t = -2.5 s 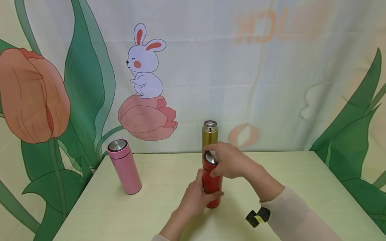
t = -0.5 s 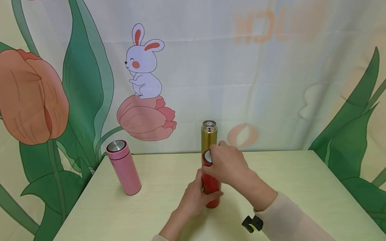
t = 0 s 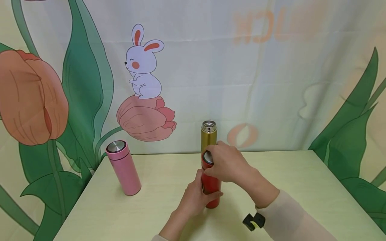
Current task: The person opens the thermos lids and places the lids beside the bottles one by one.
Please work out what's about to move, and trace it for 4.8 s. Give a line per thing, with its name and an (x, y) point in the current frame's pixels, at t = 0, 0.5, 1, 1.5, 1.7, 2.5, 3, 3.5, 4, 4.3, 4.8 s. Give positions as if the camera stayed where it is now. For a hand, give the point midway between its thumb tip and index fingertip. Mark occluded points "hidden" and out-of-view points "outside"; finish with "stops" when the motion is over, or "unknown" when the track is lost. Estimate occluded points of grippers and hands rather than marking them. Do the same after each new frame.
right hand: (201, 159) (202, 158) (204, 158) (200, 157) (198, 155) (202, 159) (203, 158) (204, 157) (204, 156) (204, 154) (203, 151)

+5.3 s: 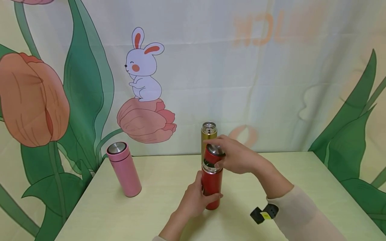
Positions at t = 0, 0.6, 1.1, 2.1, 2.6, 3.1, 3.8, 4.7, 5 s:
red thermos lid with steel top: (214, 155) (222, 151) (226, 153) (231, 166) (229, 175) (229, 183) (229, 187) stops
right hand: (205, 150) (210, 147) (215, 151) (218, 162) (218, 169) (216, 176) (217, 179) stops

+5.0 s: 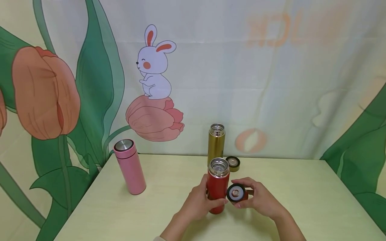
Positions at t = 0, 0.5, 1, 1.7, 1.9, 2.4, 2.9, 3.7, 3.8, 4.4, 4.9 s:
red thermos bottle: (218, 187) (218, 187) (218, 187) (218, 186) (218, 186) (214, 182) (202, 175) (182, 164) (180, 163) (175, 157) (172, 154)
red thermos lid with steel top: (236, 193) (238, 195) (239, 195) (240, 198) (239, 199) (239, 197) (234, 194) (209, 178) (207, 177) (197, 172) (192, 168)
left hand: (214, 180) (214, 180) (215, 180) (213, 186) (213, 185) (210, 181) (200, 173) (181, 164) (180, 163) (174, 157) (172, 154)
right hand: (224, 185) (225, 186) (226, 188) (227, 189) (227, 190) (227, 189) (221, 185) (200, 170) (198, 170) (190, 164) (186, 161)

